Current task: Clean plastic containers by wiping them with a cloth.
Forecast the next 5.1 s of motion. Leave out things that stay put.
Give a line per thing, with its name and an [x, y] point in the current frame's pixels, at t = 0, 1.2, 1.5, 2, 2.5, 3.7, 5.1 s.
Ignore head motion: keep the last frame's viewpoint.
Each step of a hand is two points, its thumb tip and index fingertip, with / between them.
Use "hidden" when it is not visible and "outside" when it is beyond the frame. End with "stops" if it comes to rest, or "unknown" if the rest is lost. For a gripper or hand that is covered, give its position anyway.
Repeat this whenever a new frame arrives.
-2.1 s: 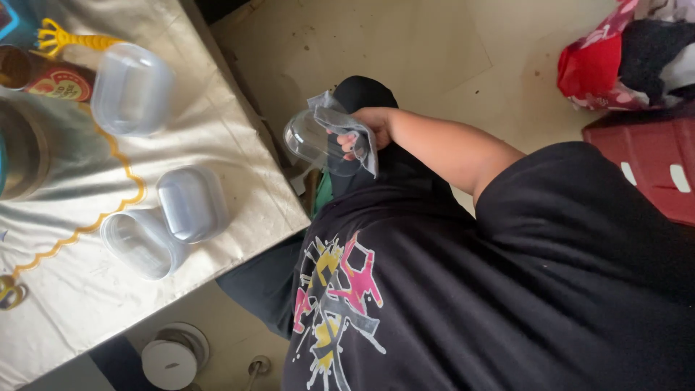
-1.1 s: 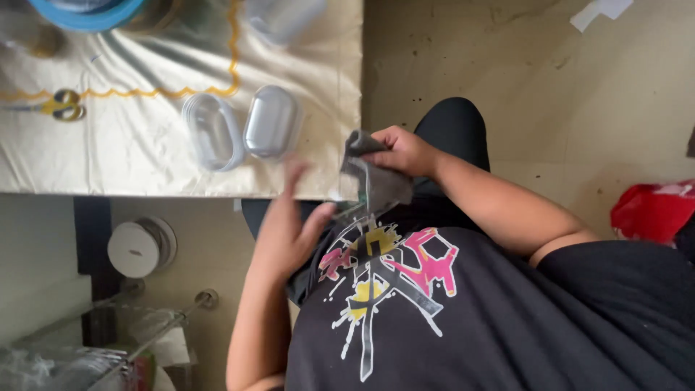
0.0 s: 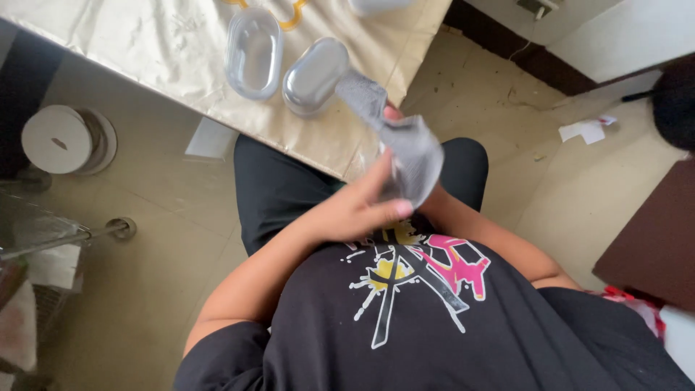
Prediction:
grey cloth: [404, 147] [362, 222] [344, 198] [311, 180] [325, 187] stops
clear oval plastic container: [386, 174] [332, 217] [357, 242] [406, 108] outside outside outside
stack of clear oval plastic containers: [316, 76] [316, 76] [316, 76] [316, 76] [316, 76] [316, 76] [322, 97]
left hand: [398, 207]/[398, 155] [345, 174]/[350, 185] [320, 153]/[329, 156] [264, 128]/[267, 131] [332, 147]/[326, 150] stops
right hand: [397, 169]/[387, 129] [368, 234]/[354, 221] [382, 245]/[369, 248] [421, 140]/[408, 140] outside outside [327, 89]/[321, 72]

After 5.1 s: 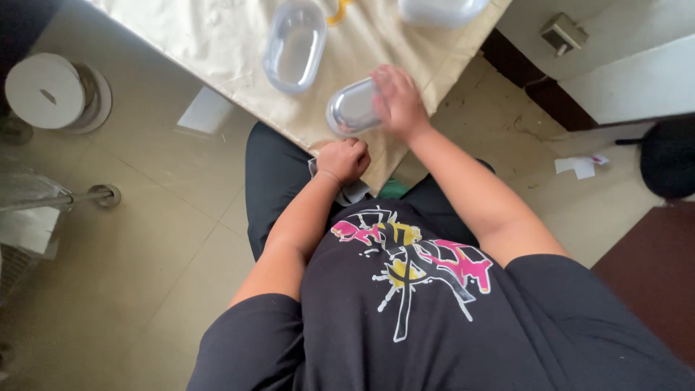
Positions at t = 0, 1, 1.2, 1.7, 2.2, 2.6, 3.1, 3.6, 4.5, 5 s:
grey cloth: [350, 191] [409, 138] [374, 161] [370, 158] [368, 160] [441, 165] [443, 216] [426, 230] [463, 209] [485, 217]
clear oval plastic container: hidden hidden hidden [402, 70] [420, 70] [457, 105] [465, 161] [465, 166] [501, 152] [514, 175]
clear oval plastic container: hidden hidden hidden [403, 70] [417, 70] [454, 102] [461, 156] [461, 162] [495, 144] [411, 59]
stack of clear oval plastic containers: [364, 104] [402, 103] [402, 98] [415, 80] [435, 89] [459, 101] stops
left hand: [365, 154]/[359, 155] [397, 117]/[395, 71] [391, 124]/[395, 74] [399, 96]/[409, 63] [414, 71]/[404, 34] [433, 120]/[426, 82] [440, 151]/[448, 130] [444, 161]/[450, 134] [486, 182]/[483, 112] [414, 93]/[406, 40]
right hand: [374, 98]/[372, 80] [415, 167]/[422, 144] [394, 194]/[384, 169] [398, 201]/[381, 176] [401, 191]/[386, 177] [467, 144]/[459, 138] [474, 174]/[453, 169] [470, 174]/[452, 172] [477, 184]/[466, 171] [503, 209]/[500, 210]

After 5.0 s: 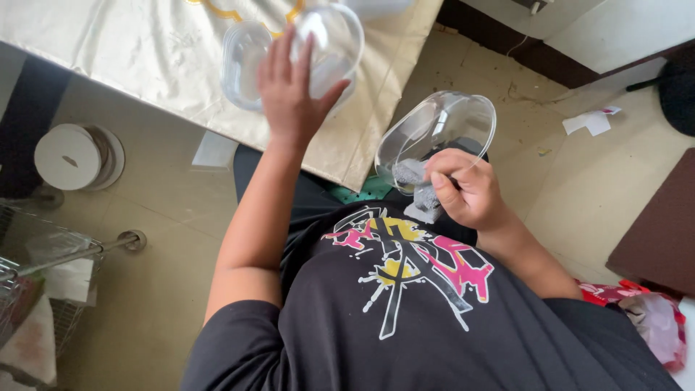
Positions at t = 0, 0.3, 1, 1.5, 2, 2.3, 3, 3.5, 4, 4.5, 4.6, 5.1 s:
grey cloth: [418, 187] [417, 187] [449, 130] [388, 169] [356, 123] [421, 139] [438, 155] [416, 158] [405, 172] [399, 128] [406, 121] [417, 104]
clear oval plastic container: [437, 139] [425, 135] [387, 144] [386, 150] [350, 132] [334, 117] [318, 134] [367, 146] [297, 95] [345, 110] [375, 130] [332, 112]
clear oval plastic container: [324, 52] [330, 77] hidden hidden hidden hidden hidden hidden hidden hidden hidden hidden
left hand: [343, 84]/[307, 37] [339, 109]/[333, 60] [375, 161]/[396, 134] [400, 193]/[408, 126] [329, 130]/[340, 85] [345, 138]/[356, 107] [304, 112]/[325, 103] [392, 166]/[391, 132] [303, 108]/[312, 108] [367, 150]/[376, 141] [393, 166]/[395, 159] [353, 130]/[357, 124]
right hand: [434, 175]/[433, 177] [426, 169]/[425, 172] [484, 121]/[464, 121] [408, 144]/[399, 115] [396, 150]/[390, 128] [471, 99]/[447, 111] [447, 137]/[438, 132] [416, 133]/[409, 118] [420, 147]/[420, 148] [426, 132]/[421, 124] [435, 122]/[428, 117] [461, 110]/[456, 101]

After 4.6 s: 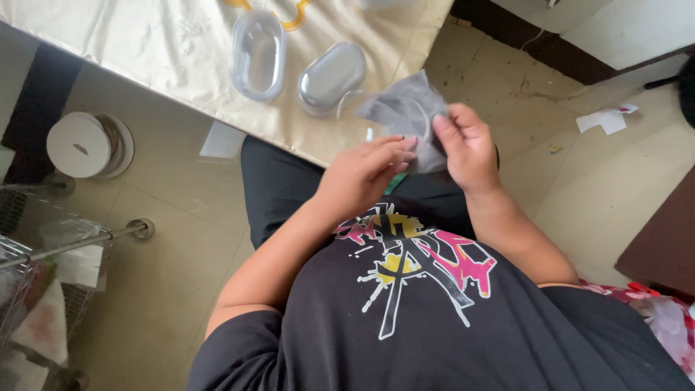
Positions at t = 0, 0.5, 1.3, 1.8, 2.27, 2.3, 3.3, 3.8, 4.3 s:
grey cloth: [413, 117] [424, 100] [403, 162] [389, 163] [396, 194] [407, 194] [388, 158] [392, 164] [425, 184]
clear oval plastic container: [380, 128] [336, 110] [396, 167] [388, 168] [372, 213] [375, 213] [385, 175] [395, 185] [384, 193]
left hand: [398, 165]/[400, 157] [357, 128]/[361, 122] [395, 208]/[423, 175] [388, 176]/[414, 159] [375, 211]/[393, 197] [374, 215]/[389, 207] [391, 213]/[409, 207] [396, 214]/[413, 201] [349, 190]/[363, 191]
right hand: [443, 119]/[435, 114] [470, 106]/[465, 96] [406, 151]/[386, 135] [377, 205]/[361, 179] [404, 189]/[403, 173] [413, 188]/[409, 173] [400, 162]/[409, 99] [413, 166]/[398, 152] [449, 200]/[426, 184]

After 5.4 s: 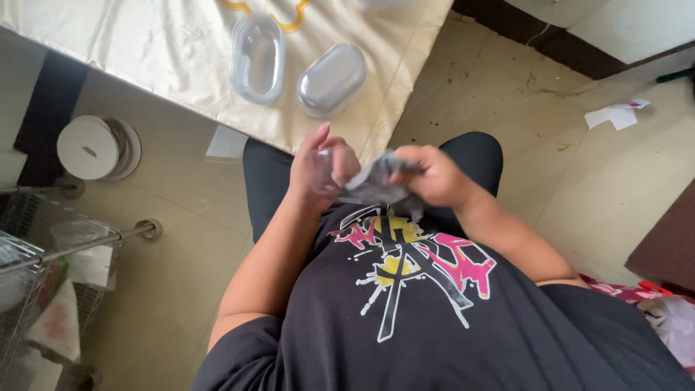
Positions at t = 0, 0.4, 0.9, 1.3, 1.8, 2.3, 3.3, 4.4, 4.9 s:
grey cloth: [382, 182] [402, 122] [406, 139] [357, 160] [392, 156] [403, 137] [405, 164] [408, 138] [398, 178]
clear oval plastic container: [353, 179] [398, 181] [401, 176] [339, 123] [385, 181] [368, 122] [394, 180] [391, 160] [384, 142]
left hand: [319, 124]/[323, 164] [385, 201]/[412, 187] [385, 230]/[419, 191] [371, 185]/[372, 113] [376, 190]/[397, 196] [404, 235]/[415, 189] [395, 240]/[414, 222] [408, 217]/[421, 157] [359, 149]/[358, 127]
right hand: [395, 180]/[392, 178] [416, 161]/[416, 118] [440, 170]/[431, 87] [383, 179]/[382, 129] [409, 160]/[406, 147] [441, 156]/[411, 111] [412, 160]/[421, 142] [428, 181]/[400, 115] [434, 133]/[420, 141]

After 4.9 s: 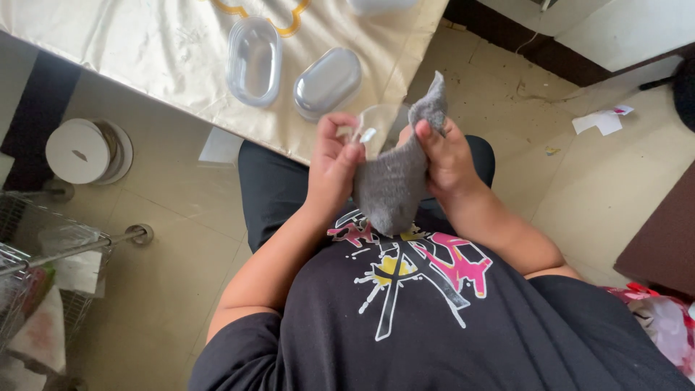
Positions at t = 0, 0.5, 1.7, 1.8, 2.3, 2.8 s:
grey cloth: [395, 176] [371, 182] [393, 175] [401, 183] [445, 96] [362, 164]
clear oval plastic container: [382, 141] [367, 122] [353, 125] [358, 123] [365, 140] [343, 136]
left hand: [357, 147]/[356, 127] [365, 147]/[341, 86] [378, 156]/[325, 82] [379, 156]/[329, 81] [379, 157]/[341, 95] [342, 135]/[319, 98]
right hand: [431, 132]/[417, 141] [395, 194]/[364, 152] [384, 193]/[370, 180] [401, 194]/[384, 181] [476, 92]/[454, 62] [357, 234]/[326, 173]

